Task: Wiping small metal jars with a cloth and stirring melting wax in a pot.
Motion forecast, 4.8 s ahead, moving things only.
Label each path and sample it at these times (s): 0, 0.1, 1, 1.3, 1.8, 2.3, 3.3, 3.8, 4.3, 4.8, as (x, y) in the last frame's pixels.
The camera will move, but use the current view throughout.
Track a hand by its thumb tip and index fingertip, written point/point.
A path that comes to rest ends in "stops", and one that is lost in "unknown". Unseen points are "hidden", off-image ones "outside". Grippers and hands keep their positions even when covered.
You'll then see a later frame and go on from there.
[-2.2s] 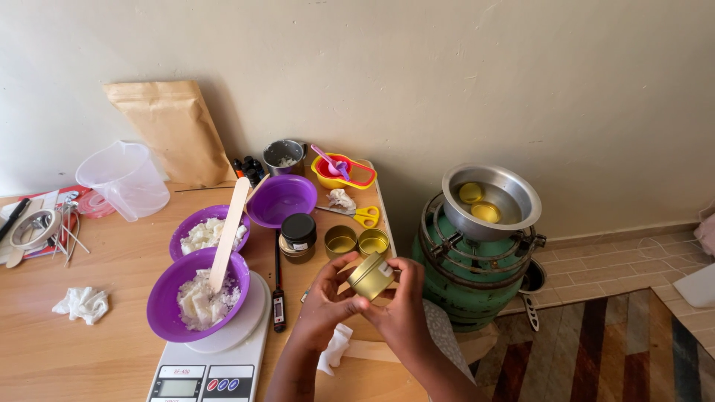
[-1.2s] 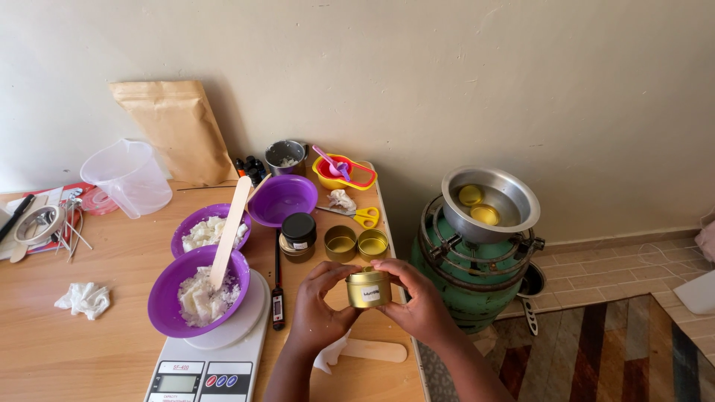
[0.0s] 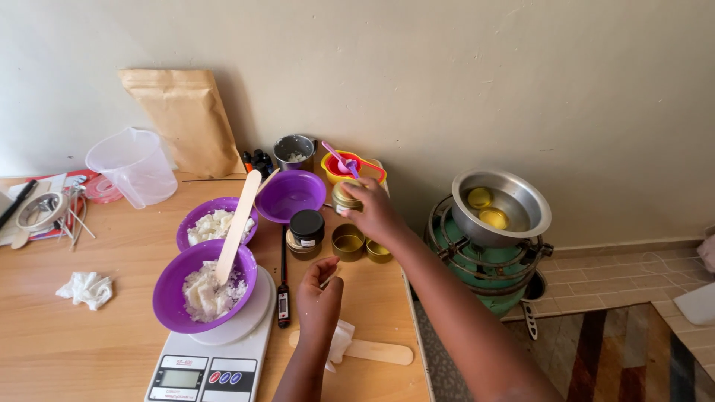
closed gold tin with label: (347, 197) (341, 201) (337, 218) stops
open gold tin: (347, 241) (347, 241) (342, 247) (345, 265) stops
wide wooden stirring stick: (364, 349) (364, 349) (364, 349) (364, 349) (365, 349) (381, 325) (439, 271) (561, 229) (542, 199) (512, 192)
white wiping cloth: (340, 343) (340, 343) (340, 343) (340, 343) (340, 343) (346, 321) (349, 307) (349, 307) hidden hidden
left hand: (334, 283)/(338, 261) (334, 283)/(338, 262) (311, 274)/(319, 263) (305, 272)/(311, 263) (359, 304)/(353, 285) (341, 294)/(346, 290) (341, 268)/(333, 270) (453, 222)/(451, 206) (481, 220)/(446, 195) (495, 225)/(450, 193)
right hand: (342, 213)/(343, 181) (338, 215)/(337, 187) (335, 262)/(344, 228) (333, 278)/(342, 259) (378, 361)/(376, 344) (400, 333)/(402, 339) (472, 286)/(468, 281) (618, 247)/(601, 244) (559, 197)/(546, 195) (511, 189)/(514, 195)

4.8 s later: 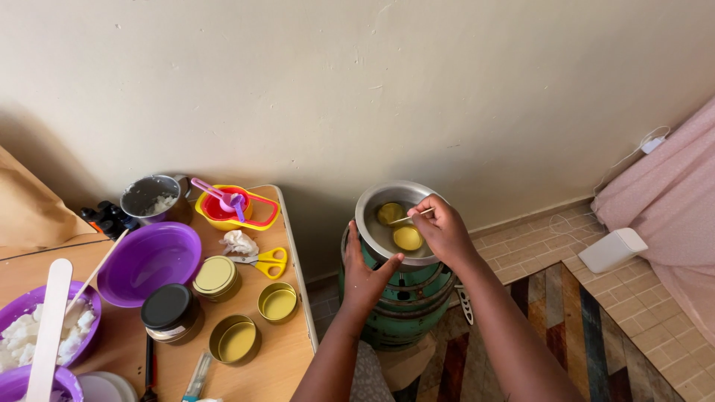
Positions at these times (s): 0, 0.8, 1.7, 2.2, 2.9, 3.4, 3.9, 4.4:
wide wooden stirring stick: (411, 217) (427, 223) (411, 228) (422, 219) (414, 231) (403, 232) stops
gold tin lid: (390, 213) (411, 251) (387, 246) (379, 230) (383, 232) (381, 230) (379, 232) (373, 226)
right hand: (411, 213)/(415, 218) (436, 205)/(441, 211) (418, 221)/(421, 226) (425, 212)/(431, 221) (426, 217)/(420, 218) (415, 221)/(406, 229) (413, 230)/(401, 229) (431, 245)/(417, 234)

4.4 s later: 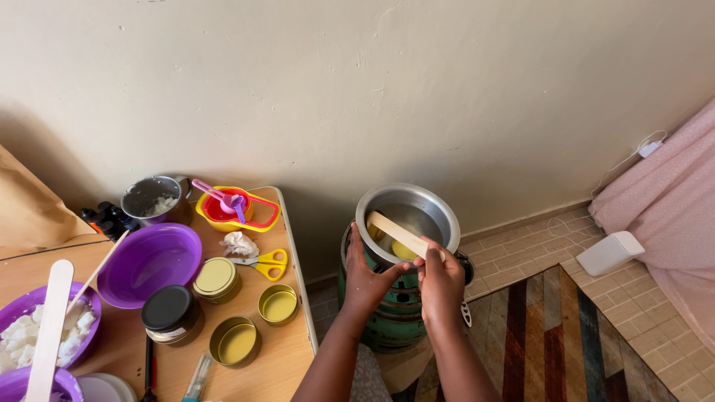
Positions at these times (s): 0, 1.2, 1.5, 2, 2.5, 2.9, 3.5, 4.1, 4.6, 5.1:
wide wooden stirring stick: (404, 236) (409, 244) (417, 246) (424, 252) (428, 253) (434, 252) (388, 314) (306, 383) (320, 373) outside
white wiping cloth: hidden hidden hidden hidden hidden (197, 399) (197, 399) (225, 390) (222, 360) (224, 349)
gold tin lid: (375, 228) (371, 216) (378, 212) (393, 211) (399, 210) (406, 208) (347, 260) (256, 343) (271, 326) (231, 387)
left hand: (407, 265)/(351, 224) (399, 259)/(343, 222) (399, 258)/(344, 223) (399, 257)/(344, 222) (397, 255)/(343, 223) (351, 250)/(329, 237) (266, 377)/(255, 367) outside/(180, 394) outside (151, 391)/(183, 361)
right hand: (434, 248)/(420, 236) (443, 269)/(429, 259) (447, 274)/(435, 261) (447, 282)/(437, 276) (448, 284)/(437, 275) (455, 287)/(447, 279) (419, 340)/(402, 332) (351, 400)/outside (362, 389)/outside outside/(317, 396)

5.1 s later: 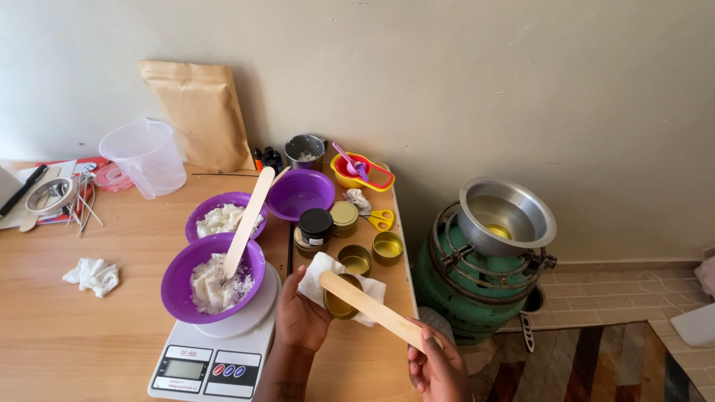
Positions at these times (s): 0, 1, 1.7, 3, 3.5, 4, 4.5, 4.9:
wide wooden stirring stick: (377, 310) (366, 338) (372, 348) stops
white wiping cloth: (330, 276) (362, 274) (362, 287) (384, 300) (375, 307) (392, 284) (378, 273) (413, 282)
gold tin lid: (342, 296) (337, 266) (344, 285) (358, 271) (353, 269) (356, 270) (357, 281) (343, 271)
left hand: (304, 268)/(323, 258) (310, 249)/(327, 242) (323, 256)/(342, 262) (365, 297)/(354, 249) (361, 293)/(345, 239) (361, 293)/(354, 247) (340, 282)/(371, 267) (321, 265)/(362, 261)
right hand: (426, 330)/(408, 319) (400, 354)/(393, 348) (366, 277)/(352, 265) (389, 281)/(387, 275) (389, 306)/(389, 276) (396, 290)/(404, 282) (389, 295)/(379, 268) (423, 287)/(428, 271)

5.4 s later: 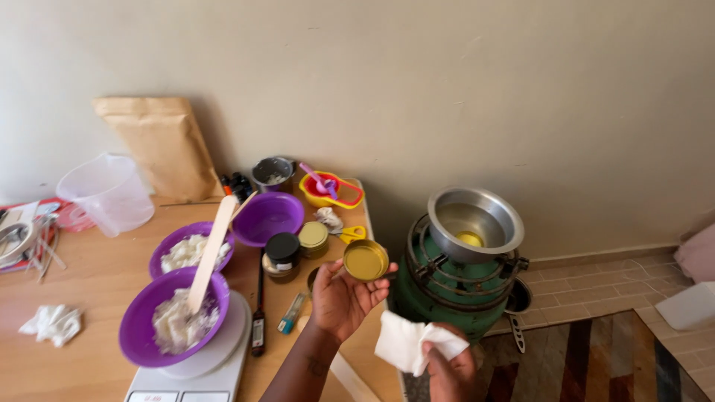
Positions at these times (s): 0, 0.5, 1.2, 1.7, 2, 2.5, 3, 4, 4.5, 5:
white wiping cloth: (413, 342) (484, 317) (488, 308) (443, 295) (343, 313) (310, 350) (303, 338) (301, 360) (309, 339) (330, 315)
gold tin lid: (365, 260) (442, 209) (459, 193) (379, 269) (330, 298) (306, 310) (298, 319) (294, 317) (291, 318) (290, 323)
left hand: (345, 261)/(386, 257) (430, 203)/(451, 211) (460, 199)/(454, 186) (359, 260)/(401, 260) (319, 296)/(351, 291) (293, 297)/(327, 299) (286, 307)/(310, 310) (276, 318)/(302, 308) (272, 322)/(301, 306) (269, 311)/(301, 303)
right hand: (428, 342)/(434, 327) (499, 317)/(504, 308) (502, 308)/(505, 298) (451, 302)/(453, 281) (357, 338)/(341, 302) (323, 370)/(295, 333) (310, 357)/(287, 319) (321, 366)/(307, 353) (301, 345)/(290, 334) (328, 321)/(325, 304)

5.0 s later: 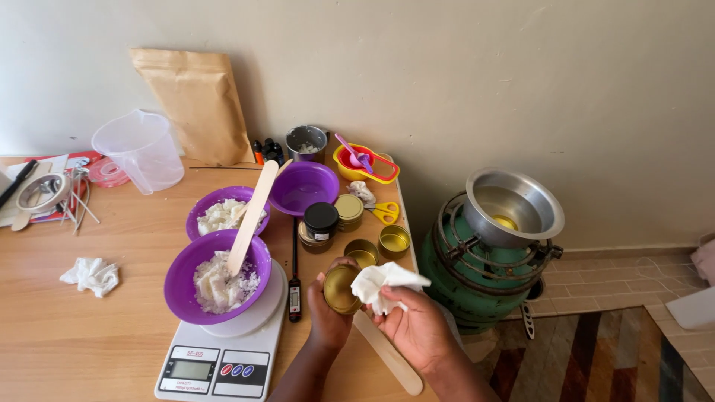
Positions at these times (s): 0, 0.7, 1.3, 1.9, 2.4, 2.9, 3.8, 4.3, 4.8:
white wiping cloth: (384, 285) (370, 296) (354, 292) (348, 310) (353, 279) (357, 296) (358, 290) (361, 270) (361, 297)
gold tin lid: (343, 288) (353, 293) (367, 279) (353, 284) (343, 290) (358, 279) (353, 283) (346, 290) (351, 287)
left hand: (323, 274)/(354, 269) (344, 272)/(377, 275) (347, 270)/(368, 283) (337, 275)/(367, 277) (345, 277)/(357, 287) (344, 276)/(371, 280) (342, 276)/(367, 280) (334, 269)/(354, 270) (339, 275)/(367, 274)
right hand: (383, 290)/(378, 273) (390, 310)/(376, 293) (371, 326)/(355, 310) (372, 329)/(364, 330) (365, 317)/(360, 289) (385, 323)/(360, 314) (372, 324)/(358, 321) (362, 312)/(351, 275) (359, 324)/(359, 316)

